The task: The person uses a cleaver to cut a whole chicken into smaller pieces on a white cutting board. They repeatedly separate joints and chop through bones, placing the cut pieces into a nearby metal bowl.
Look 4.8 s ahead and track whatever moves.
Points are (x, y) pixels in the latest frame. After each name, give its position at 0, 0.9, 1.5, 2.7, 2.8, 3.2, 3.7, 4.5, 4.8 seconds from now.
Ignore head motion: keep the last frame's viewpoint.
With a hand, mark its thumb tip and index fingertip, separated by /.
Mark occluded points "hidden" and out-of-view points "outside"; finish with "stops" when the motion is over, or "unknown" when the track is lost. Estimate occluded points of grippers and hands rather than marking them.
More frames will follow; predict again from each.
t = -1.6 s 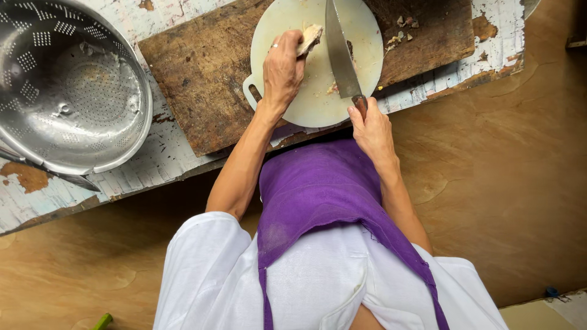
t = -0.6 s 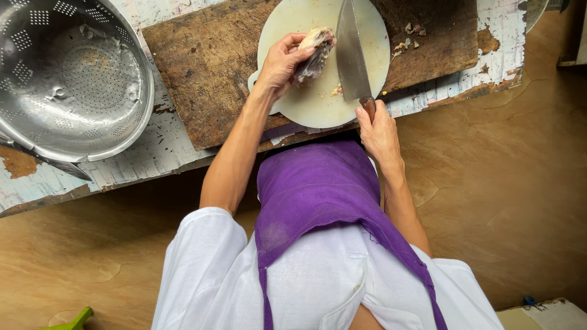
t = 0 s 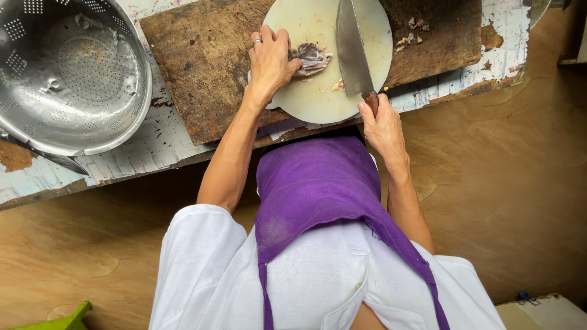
cleaver with wooden handle: (353, 53) (329, 30) (312, 38) (315, 49) (332, 42) (320, 35) (346, 30) (296, 32) outside
raw chicken chunk with pale skin: (308, 60) (312, 58) (308, 62) (298, 57) (307, 53) (301, 65) (296, 62) (300, 63) (303, 60)
long bony chicken piece: hidden (352, 45) (352, 45) (352, 45) (352, 45) (352, 45) (364, 45) (359, 49) (359, 49)
left hand: (296, 62)/(283, 47) (301, 77)/(298, 59) (303, 73)/(303, 58) (289, 70)/(287, 67) (295, 66)/(294, 62) (289, 76)/(289, 69) (288, 81)/(283, 65) (294, 69)/(290, 60) (296, 70)/(293, 62)
right hand: (361, 103)/(371, 108) (333, 66)/(341, 66) (323, 63)/(335, 61) (333, 88)/(342, 83) (341, 83)/(350, 82) (334, 75)/(341, 72) (352, 62)/(361, 64) (311, 63)/(322, 62) (351, 70)/(353, 57)

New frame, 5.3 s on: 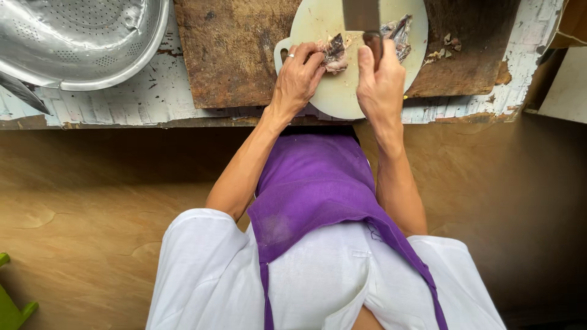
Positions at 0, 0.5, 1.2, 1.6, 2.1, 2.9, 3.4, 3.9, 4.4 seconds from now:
cleaver with wooden handle: (361, 14) (353, 47) (339, 47) (414, 45) (461, 75) (467, 60) (459, 63) (485, 50) (415, 67)
raw chicken chunk with pale skin: (333, 54) (332, 52) (321, 63) (336, 48) hidden hidden hidden hidden hidden
long bony chicken piece: (400, 39) (400, 39) (400, 39) (400, 39) (400, 39) (400, 39) (400, 39) (400, 39) (356, 57)
small grayish chicken piece: (387, 30) (387, 30) (387, 30) (387, 30) (397, 39) hidden hidden hidden hidden
left hand: (321, 67)/(321, 57) (314, 67)/(320, 56) (307, 67)/(314, 54) (316, 51)/(321, 37) (363, 39)/(363, 26) unknown
right hand: (362, 49)/(365, 55) (363, 94)/(370, 95) (345, 83)/(357, 78) (408, 99)/(403, 110) (430, 129)/(421, 136) (448, 120)/(446, 124) (450, 122)/(448, 125) (460, 113)/(457, 117) (404, 118)/(404, 125)

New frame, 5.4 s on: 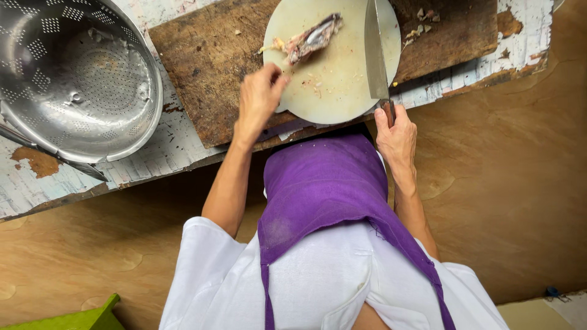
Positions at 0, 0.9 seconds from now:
long bony chicken piece: (312, 39) (331, 45)
left hand: (288, 75)/(283, 72) (319, 75)/(316, 63)

